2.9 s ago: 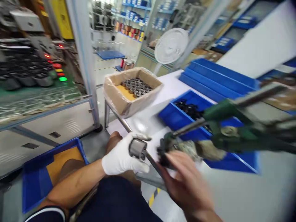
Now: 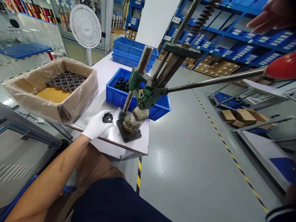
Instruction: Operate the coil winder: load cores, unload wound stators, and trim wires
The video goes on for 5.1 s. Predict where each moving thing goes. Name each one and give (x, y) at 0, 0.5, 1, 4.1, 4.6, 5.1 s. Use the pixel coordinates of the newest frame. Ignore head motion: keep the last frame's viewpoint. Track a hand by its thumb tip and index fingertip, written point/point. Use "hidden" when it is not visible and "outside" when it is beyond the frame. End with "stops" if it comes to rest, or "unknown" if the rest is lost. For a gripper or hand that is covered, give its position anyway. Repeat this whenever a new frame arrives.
steel stator core: (107, 119) (136, 120) (135, 120) hidden hidden hidden
black plastic end cap: (108, 117) (136, 119) (136, 118) hidden hidden hidden
press lever with red knob: (234, 77) (206, 90) (159, 113) hidden hidden (155, 99)
left hand: (113, 123)/(109, 112) (142, 127)/(137, 112) (143, 126)/(137, 112) (60, 76)/(56, 74) (60, 84)/(55, 90) (38, 173)/(64, 139)

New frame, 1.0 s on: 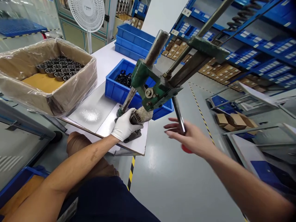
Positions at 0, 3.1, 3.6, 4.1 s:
press lever with red knob: (180, 122) hidden hidden (177, 101)
left hand: (143, 126)/(137, 110) (50, 59)/(45, 57) (48, 69)/(41, 75) (2, 191)/(48, 140)

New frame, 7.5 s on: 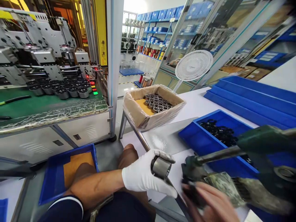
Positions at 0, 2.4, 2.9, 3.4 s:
steel stator core: (161, 168) (172, 140) (234, 175) (232, 180)
black plastic end cap: (193, 194) (174, 139) (236, 175) (235, 179)
left hand: (178, 208)/(168, 160) (176, 147)/(178, 138) (246, 196)/(246, 171) (251, 203)/(246, 175)

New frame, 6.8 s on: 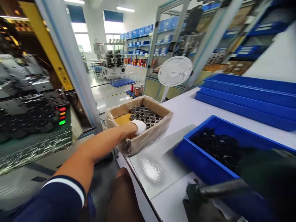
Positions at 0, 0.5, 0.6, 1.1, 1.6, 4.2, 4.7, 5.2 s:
steel stator core: hidden hidden (139, 131) outside outside outside outside outside

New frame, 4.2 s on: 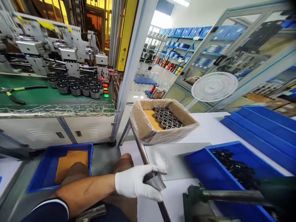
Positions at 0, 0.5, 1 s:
steel stator core: (156, 181) (147, 183) (158, 189)
black plastic end cap: (148, 177) (139, 179) (151, 180)
left hand: (166, 218)/(165, 177) (152, 211)/(158, 178) outside/(168, 183)

